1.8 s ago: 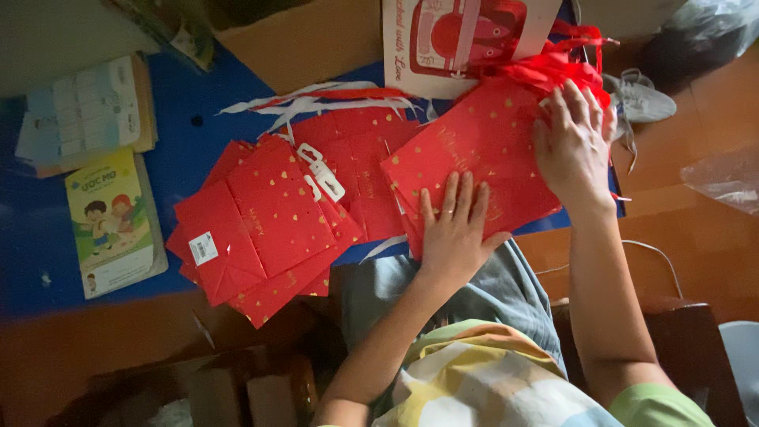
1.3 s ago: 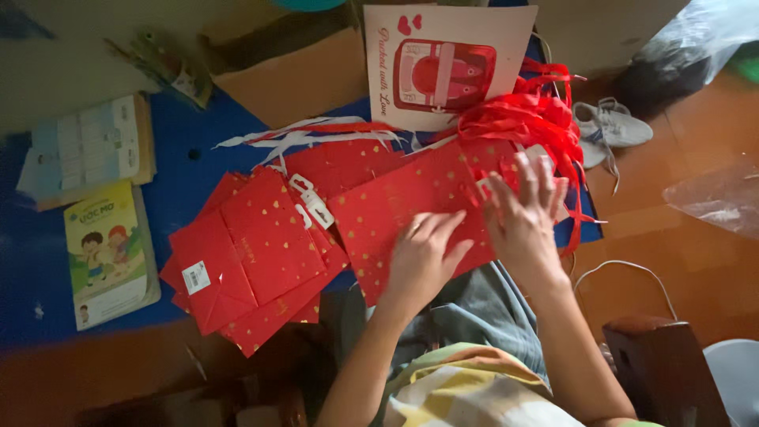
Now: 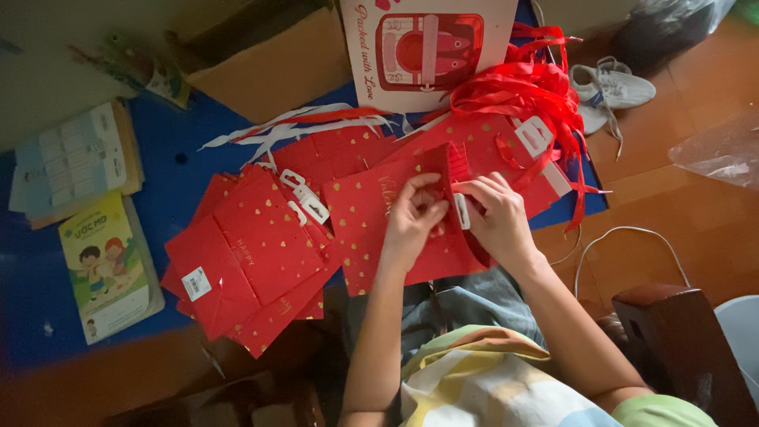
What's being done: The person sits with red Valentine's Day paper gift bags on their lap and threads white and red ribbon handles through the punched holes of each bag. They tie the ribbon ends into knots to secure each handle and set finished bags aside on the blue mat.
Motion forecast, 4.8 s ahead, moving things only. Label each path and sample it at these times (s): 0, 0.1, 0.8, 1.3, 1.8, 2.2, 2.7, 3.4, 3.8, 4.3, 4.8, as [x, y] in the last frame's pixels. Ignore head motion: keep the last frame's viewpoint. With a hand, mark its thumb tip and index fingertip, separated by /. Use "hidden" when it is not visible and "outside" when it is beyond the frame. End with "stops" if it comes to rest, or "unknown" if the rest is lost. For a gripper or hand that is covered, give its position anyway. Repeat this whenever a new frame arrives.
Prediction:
left hand: [443, 205]/[438, 180] [449, 201]/[443, 184] [418, 196]/[419, 198] [433, 201]/[427, 183] [426, 192]/[416, 183] [419, 188]/[415, 186] [421, 188]/[417, 187] [437, 192]/[429, 191] [439, 193]/[426, 187] [433, 198]/[431, 188] [432, 199]/[427, 190]
right hand: [464, 203]/[457, 186] [469, 204]/[461, 186] [451, 202]/[444, 198] [452, 201]/[448, 182] [449, 199]/[447, 189] stops

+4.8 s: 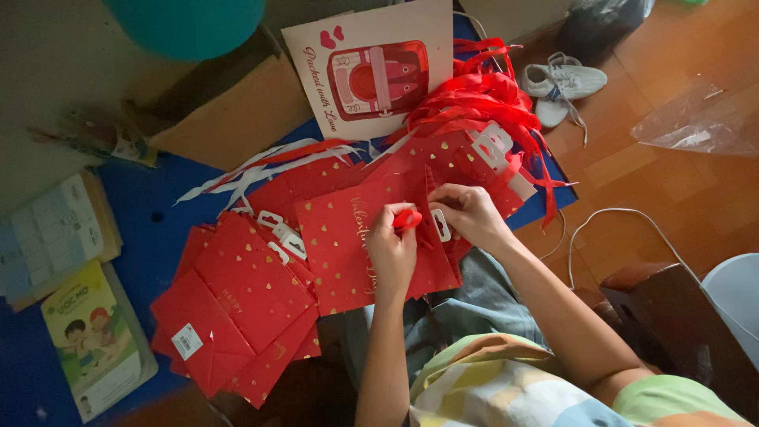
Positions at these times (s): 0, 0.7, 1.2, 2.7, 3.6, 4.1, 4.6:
red ribbon handle: [407, 219] [378, 211] [372, 202] [379, 190] [372, 193] [358, 202] [359, 202]
left hand: [413, 215]/[407, 207] [370, 216]/[351, 202] [416, 205]/[411, 200] [441, 236]/[430, 233] [441, 236]/[416, 240] [441, 233]/[423, 235] [442, 233]/[423, 235]
right hand: [434, 207]/[430, 205] [428, 212]/[427, 205] [433, 202]/[427, 197] [458, 216]/[444, 205] [446, 241]/[440, 224] stops

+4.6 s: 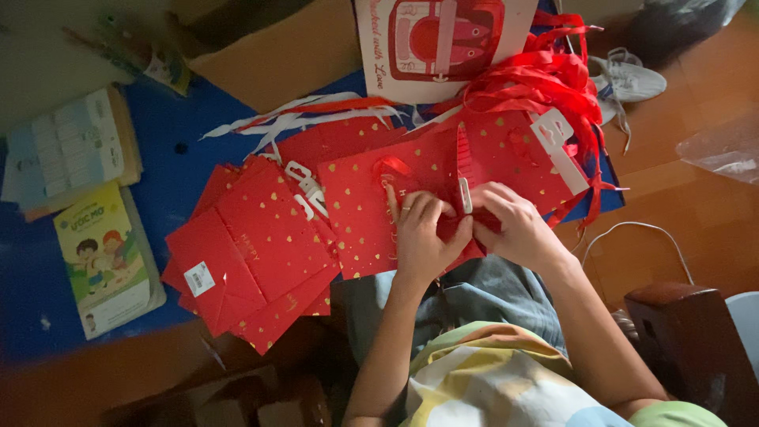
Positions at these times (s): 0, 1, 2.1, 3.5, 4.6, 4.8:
red ribbon handle: [389, 171] [392, 172] [377, 206] hidden hidden hidden

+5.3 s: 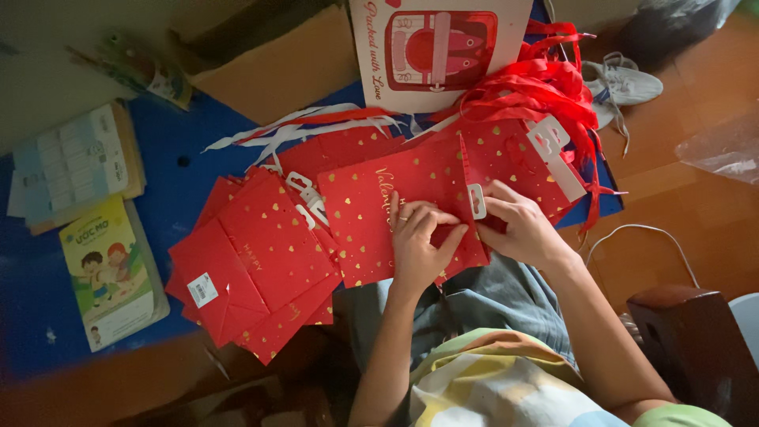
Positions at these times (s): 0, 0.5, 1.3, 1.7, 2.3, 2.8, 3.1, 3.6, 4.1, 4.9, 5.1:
red ribbon handle: hidden hidden hidden hidden hidden hidden hidden [513, 145] [484, 84] [459, 95] [459, 95]
red ribbon handle: hidden hidden hidden hidden hidden hidden hidden [537, 239] [537, 239] [524, 209] [505, 192]
left hand: [465, 225]/[450, 223] [466, 227]/[451, 224] [464, 229]/[452, 223] [463, 232]/[450, 224] [457, 236]/[451, 233] [463, 232]/[448, 231] [474, 228]/[450, 204] [448, 223]/[439, 201] [454, 222]/[444, 199] [449, 222]/[439, 199] [433, 220]/[424, 198]
right hand: [481, 229]/[474, 213] [483, 228]/[474, 209] [481, 230]/[473, 213] [480, 232]/[471, 213] [479, 231]/[468, 212] [484, 228]/[476, 219] [482, 221]/[475, 212] [543, 113]/[531, 85] [558, 66]/[591, 11] [508, 212]/[507, 204] [514, 194]/[512, 182]

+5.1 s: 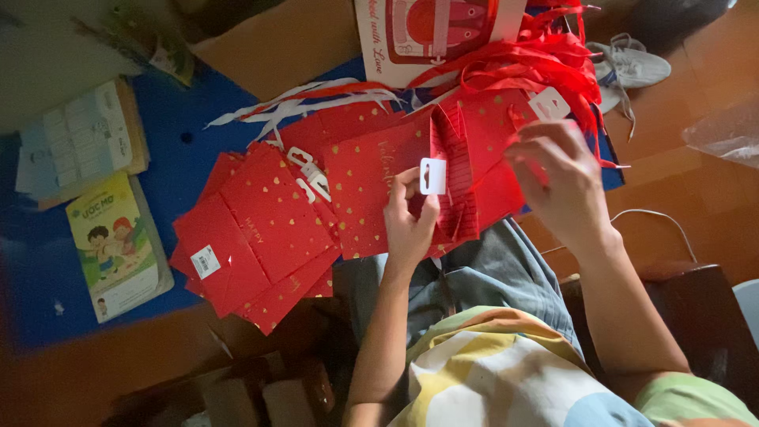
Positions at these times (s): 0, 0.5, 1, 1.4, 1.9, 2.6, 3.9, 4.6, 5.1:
red Valentine's gift bag with gold hearts: [397, 187] [421, 188] [432, 182] [469, 130] [417, 179] [418, 178] [413, 182] stops
red ribbon handle: [504, 164] [477, 164] [488, 184] [595, 149] [492, 164] [548, 122] hidden hidden [453, 169]
left hand: [433, 195]/[424, 175] [439, 208]/[433, 179] [427, 225]/[421, 212] [481, 265]/[485, 272] [472, 162]/[457, 154] [460, 178]/[451, 181] [456, 170]/[450, 167] [461, 163]/[454, 160] [464, 163]/[456, 160]
right hand: [513, 165]/[512, 153] [474, 206]/[476, 178] [487, 187]/[481, 171] [545, 158]/[556, 152] [483, 184]/[478, 168] [579, 127]/[580, 106] [477, 174]/[476, 168] stops

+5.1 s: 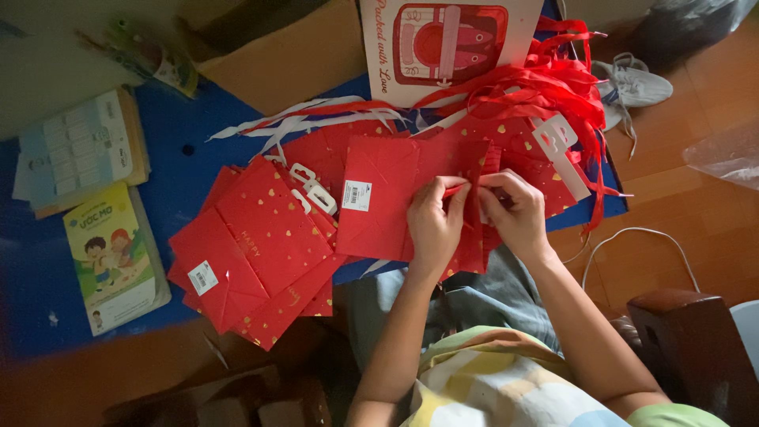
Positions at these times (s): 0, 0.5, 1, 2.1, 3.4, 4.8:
left hand: [467, 185]/[459, 182] [468, 186]/[456, 174] [465, 182]/[459, 171] [466, 187]/[461, 187] [464, 183]/[458, 184] [465, 186]/[472, 172]

